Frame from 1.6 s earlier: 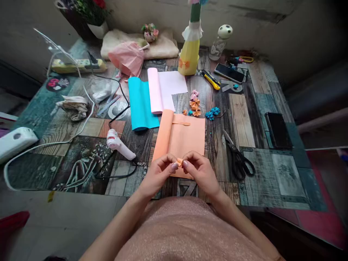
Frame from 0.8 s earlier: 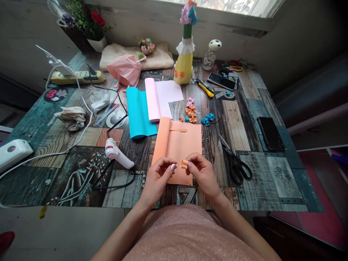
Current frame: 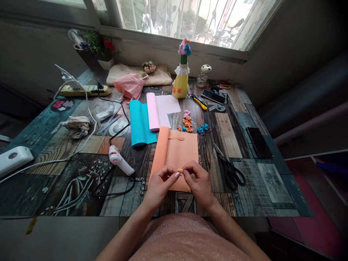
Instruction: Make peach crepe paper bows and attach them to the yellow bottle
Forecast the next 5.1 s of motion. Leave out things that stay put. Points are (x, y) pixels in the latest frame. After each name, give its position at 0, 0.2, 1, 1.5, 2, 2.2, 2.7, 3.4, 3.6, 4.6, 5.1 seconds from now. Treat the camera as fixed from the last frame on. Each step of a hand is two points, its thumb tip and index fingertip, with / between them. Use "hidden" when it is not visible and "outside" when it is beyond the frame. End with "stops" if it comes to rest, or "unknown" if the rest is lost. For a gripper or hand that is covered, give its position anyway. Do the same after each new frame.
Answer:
small folded peach crepe paper bow piece: (181, 172) (180, 172) (177, 170) (179, 168) (180, 168) (181, 166) (179, 166) (178, 165) (178, 165) (175, 168) (176, 168)
left hand: (181, 174)/(179, 176) (180, 174)/(179, 177) (179, 166)/(177, 172) (176, 165)/(175, 168) (176, 166)/(176, 170) (176, 168)/(176, 172) (181, 170)/(177, 170) (181, 169)/(178, 170) (180, 167)/(177, 172) (176, 165)/(173, 169) (177, 165)/(175, 170)
right hand: (184, 171)/(183, 176) (184, 171)/(183, 176) (181, 169)/(180, 174) (181, 164)/(182, 169) (180, 166)/(182, 170) (182, 163)/(183, 168) (181, 164)/(181, 169) (181, 163)/(181, 169) (180, 164)/(180, 169) (177, 166)/(177, 171) (178, 166)/(178, 171)

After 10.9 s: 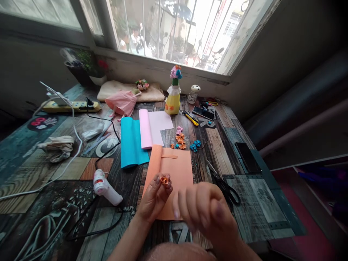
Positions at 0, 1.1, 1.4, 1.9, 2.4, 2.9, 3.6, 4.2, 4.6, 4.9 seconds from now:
small folded peach crepe paper bow piece: (164, 180) (162, 176) (162, 178) (164, 182) (167, 184) (169, 183) (171, 183) (175, 184) (174, 186) (175, 188)
left hand: (161, 178)/(162, 181) (156, 176)/(156, 174) (158, 179)/(158, 178) (159, 179)/(164, 178) (164, 181)/(167, 181) (165, 179)/(166, 182) (167, 182)/(169, 183) (171, 188)/(172, 188) (170, 190)/(171, 193) (172, 191)/(172, 192)
right hand: (199, 240)/(187, 254) (167, 180)/(166, 182) (167, 182)/(167, 186) (170, 184)/(168, 190) (173, 186)/(169, 190) (176, 185)/(174, 189) (175, 185)/(175, 186) (177, 187)/(178, 189) (178, 189)/(179, 192) (180, 185)/(180, 187)

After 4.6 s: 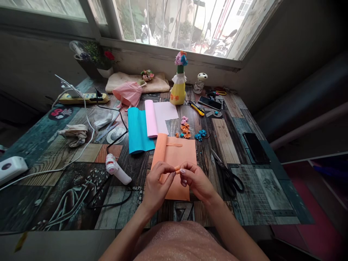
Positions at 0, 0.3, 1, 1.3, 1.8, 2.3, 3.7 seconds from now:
small folded peach crepe paper bow piece: (177, 169) (178, 170) (179, 170) (181, 169) (181, 170) (181, 168) (186, 161)
left hand: (173, 172)/(174, 174) (176, 173)/(176, 174) (175, 173)/(177, 175) (176, 173)/(177, 175) (181, 174)/(179, 177) (180, 170)/(180, 169) (185, 164)/(185, 165)
right hand: (181, 171)/(182, 174) (183, 168)/(183, 170) (182, 172)/(182, 175) (183, 169)/(185, 174) (183, 172)/(184, 176) (220, 172)/(219, 173) (194, 166)/(194, 168)

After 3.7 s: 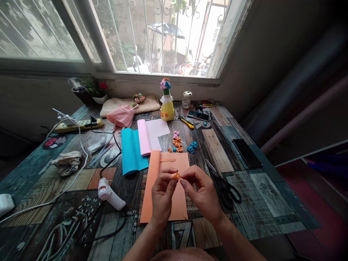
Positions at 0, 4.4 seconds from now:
small folded peach crepe paper bow piece: (176, 176) (177, 151)
left hand: (175, 179)/(175, 180) (175, 188)/(176, 199)
right hand: (182, 180)/(182, 183) (178, 150)/(180, 153)

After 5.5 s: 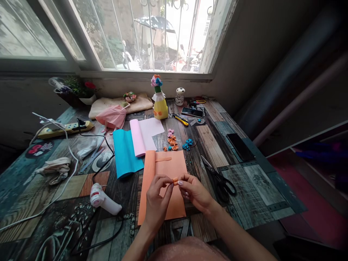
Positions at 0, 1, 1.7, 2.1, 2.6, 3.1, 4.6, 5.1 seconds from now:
small folded peach crepe paper bow piece: (176, 181) (176, 156) (176, 155) (176, 156) (176, 156) (177, 155) (171, 175) (170, 176)
left hand: (172, 183)/(174, 185) (169, 190)/(172, 190) (174, 190)/(173, 197) (176, 191)/(174, 199) (177, 190)/(176, 196) (176, 182)/(175, 187) (170, 178)/(169, 177) (169, 178)/(170, 181)
right hand: (178, 183)/(180, 185) (179, 157)/(178, 157) (178, 156)/(176, 155) (171, 168)/(168, 168) (179, 157)/(178, 154) (178, 156)/(176, 157) (173, 176)/(173, 176) (171, 178)/(171, 178)

